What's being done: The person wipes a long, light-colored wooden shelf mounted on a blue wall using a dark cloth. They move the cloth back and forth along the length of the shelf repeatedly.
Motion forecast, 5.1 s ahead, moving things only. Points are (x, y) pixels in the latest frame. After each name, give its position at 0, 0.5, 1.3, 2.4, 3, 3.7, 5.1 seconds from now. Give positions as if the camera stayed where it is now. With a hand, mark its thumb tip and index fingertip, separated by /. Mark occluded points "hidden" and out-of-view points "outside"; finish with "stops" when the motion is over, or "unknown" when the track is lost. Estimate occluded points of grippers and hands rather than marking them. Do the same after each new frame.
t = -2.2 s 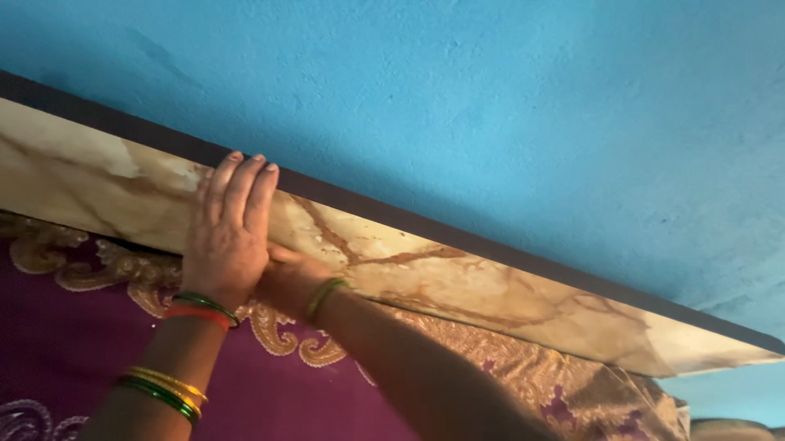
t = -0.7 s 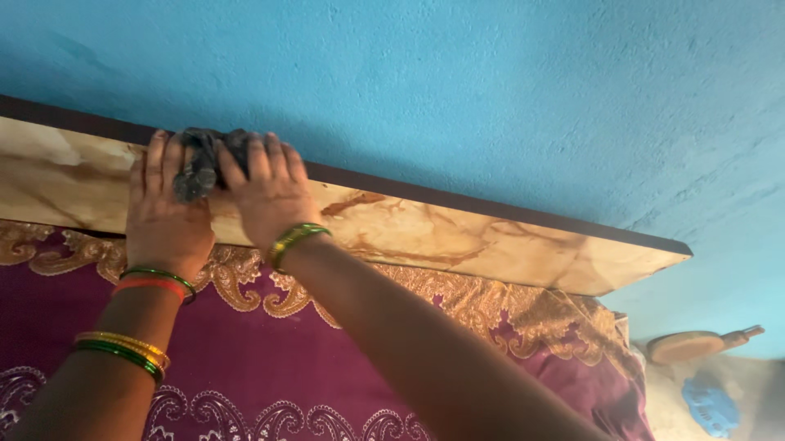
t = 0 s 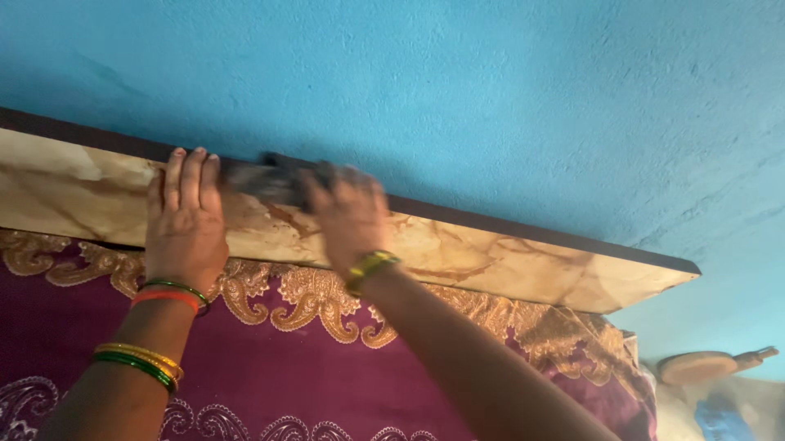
dark gray cloth: (280, 180) (288, 220) (307, 221) (350, 200) (334, 239) (237, 235) (443, 204)
left hand: (205, 210)/(210, 157) (267, 180)/(269, 196) (300, 185)/(311, 187) (200, 212)/(212, 152) (186, 210)/(215, 151) (200, 202)/(236, 158) (268, 210)/(273, 160)
right hand: (330, 219)/(307, 165) (280, 251)/(288, 181) (300, 208)/(308, 188) (385, 225)/(361, 178) (348, 259)/(322, 237) (264, 278)/(225, 251) (443, 225)/(451, 187)

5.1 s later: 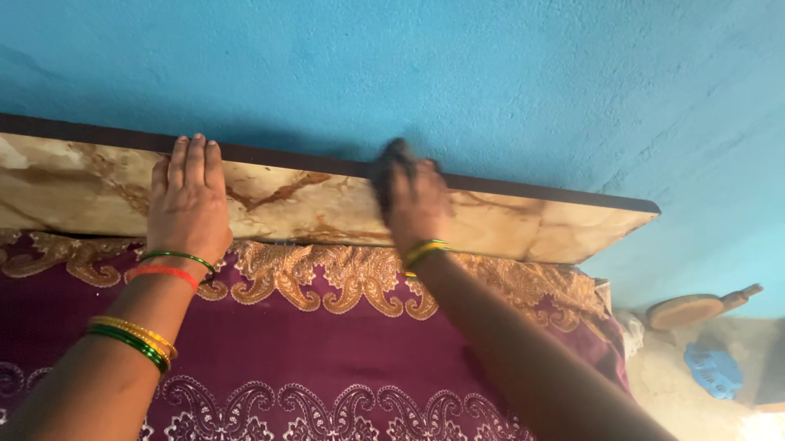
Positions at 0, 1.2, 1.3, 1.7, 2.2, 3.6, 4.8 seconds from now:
dark gray cloth: (395, 175) (433, 164) (427, 160) (549, 191) (481, 188) (605, 209) (577, 203)
left hand: (212, 198)/(209, 146) (417, 226)/(424, 170) (407, 228)/(405, 179) (405, 225)/(405, 166) (475, 228)/(469, 173) (520, 235)/(531, 182) (509, 236)/(527, 178)
right hand: (398, 197)/(400, 157) (427, 190)/(428, 155) (424, 183)/(425, 148) (537, 210)/(550, 173) (474, 214)/(484, 183) (581, 242)/(594, 213) (574, 222)/(584, 187)

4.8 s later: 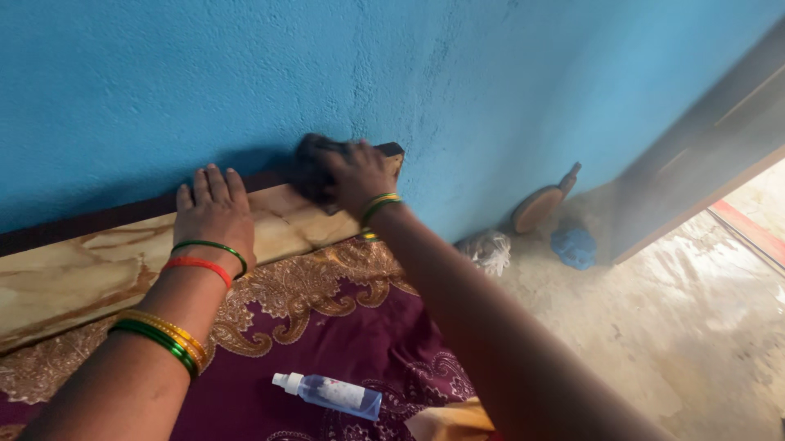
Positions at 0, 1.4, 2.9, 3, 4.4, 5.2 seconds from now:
dark gray cloth: (319, 168) (192, 197) (294, 170) (295, 172) outside (328, 156)
left hand: (242, 243)/(226, 168) (95, 274)/(106, 206) (253, 254)/(237, 176) (237, 242)/(232, 173) (10, 325)/outside (333, 202)/(309, 152)
right hand: (327, 189)/(316, 146) (192, 236)/(195, 174) (303, 190)/(297, 147) (300, 195)/(302, 151) outside (335, 193)/(329, 148)

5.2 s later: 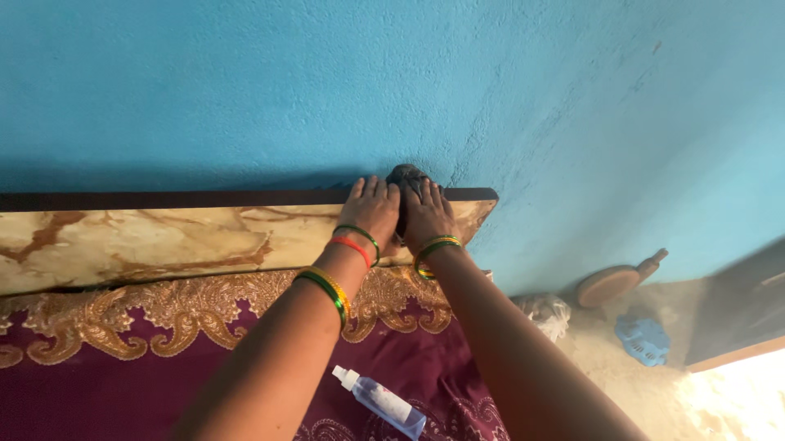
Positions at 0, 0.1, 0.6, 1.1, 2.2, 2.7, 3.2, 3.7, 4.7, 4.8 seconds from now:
dark gray cloth: (407, 186) (404, 185) (253, 180) (1, 175) (349, 165) (425, 171) (293, 176) outside outside outside
left hand: (399, 227)/(393, 179) (386, 242)/(382, 187) (232, 220)/(222, 169) (10, 252)/outside (340, 216)/(324, 162) (402, 216)/(405, 172) (263, 221)/(268, 176) outside outside outside
right hand: (403, 219)/(410, 180) (393, 224)/(404, 180) (248, 229)/(252, 181) (7, 225)/(13, 174) (344, 211)/(346, 167) (423, 205)/(425, 169) (279, 235)/(294, 174) outside outside outside

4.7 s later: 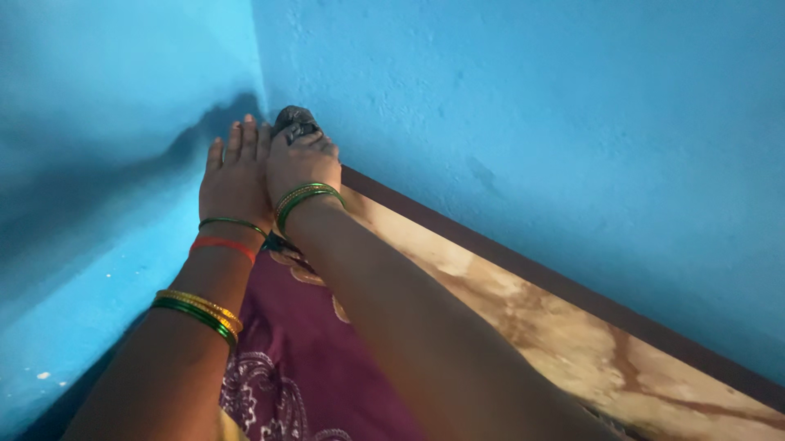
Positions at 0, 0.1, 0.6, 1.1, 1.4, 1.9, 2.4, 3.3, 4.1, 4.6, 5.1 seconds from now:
dark gray cloth: (297, 126) (287, 126) (253, 111) (344, 255) (298, 232) (325, 246) (360, 260) (396, 216) (435, 262) (461, 282) (522, 308)
left hand: (276, 184)/(261, 124) (266, 179)/(254, 127) (268, 158)/(242, 124) (300, 166)/(296, 124) (293, 182)/(300, 128) (252, 192)/(274, 120) (262, 198)/(291, 127) (274, 190)/(293, 126) (425, 235)/(439, 199) (460, 242)/(469, 209) (460, 245)/(473, 214)
right hand: (287, 158)/(297, 136) (276, 155)/(287, 131) (261, 162)/(253, 124) (372, 307)/(351, 267) (319, 254)/(308, 217) (349, 303)/(330, 259) (406, 321)/(375, 282) (436, 272)/(390, 235) (446, 310)/(428, 271) (478, 340)/(456, 302) (559, 364)/(522, 328)

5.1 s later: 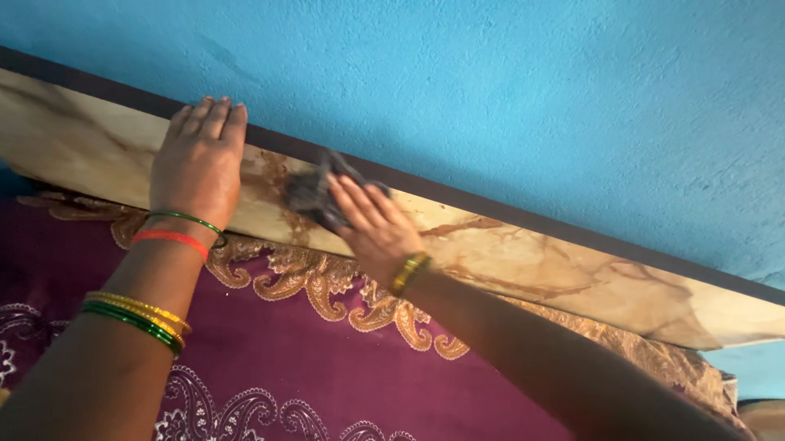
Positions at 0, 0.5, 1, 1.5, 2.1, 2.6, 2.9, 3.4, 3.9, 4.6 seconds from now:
dark gray cloth: (323, 195) (359, 228) (344, 232) (385, 227) (350, 176) (310, 151) (394, 182) (280, 142) (342, 163) (454, 205)
left hand: (230, 140)/(236, 106) (231, 142)/(235, 107) (241, 152)/(241, 108) (384, 193)/(396, 163) (295, 189)/(298, 146) (278, 174)/(274, 135) (350, 206)/(354, 167) (246, 187)/(240, 137) (305, 195)/(305, 154) (413, 241)/(434, 201)
right hand: (361, 235)/(327, 214) (402, 256)/(362, 240) (381, 271)/(353, 248) (381, 276)/(366, 248) (386, 227)/(347, 174) (321, 190)/(307, 145) (406, 222)/(387, 172) (288, 180)/(272, 137) (351, 204)/(337, 154) (473, 245)/(448, 202)

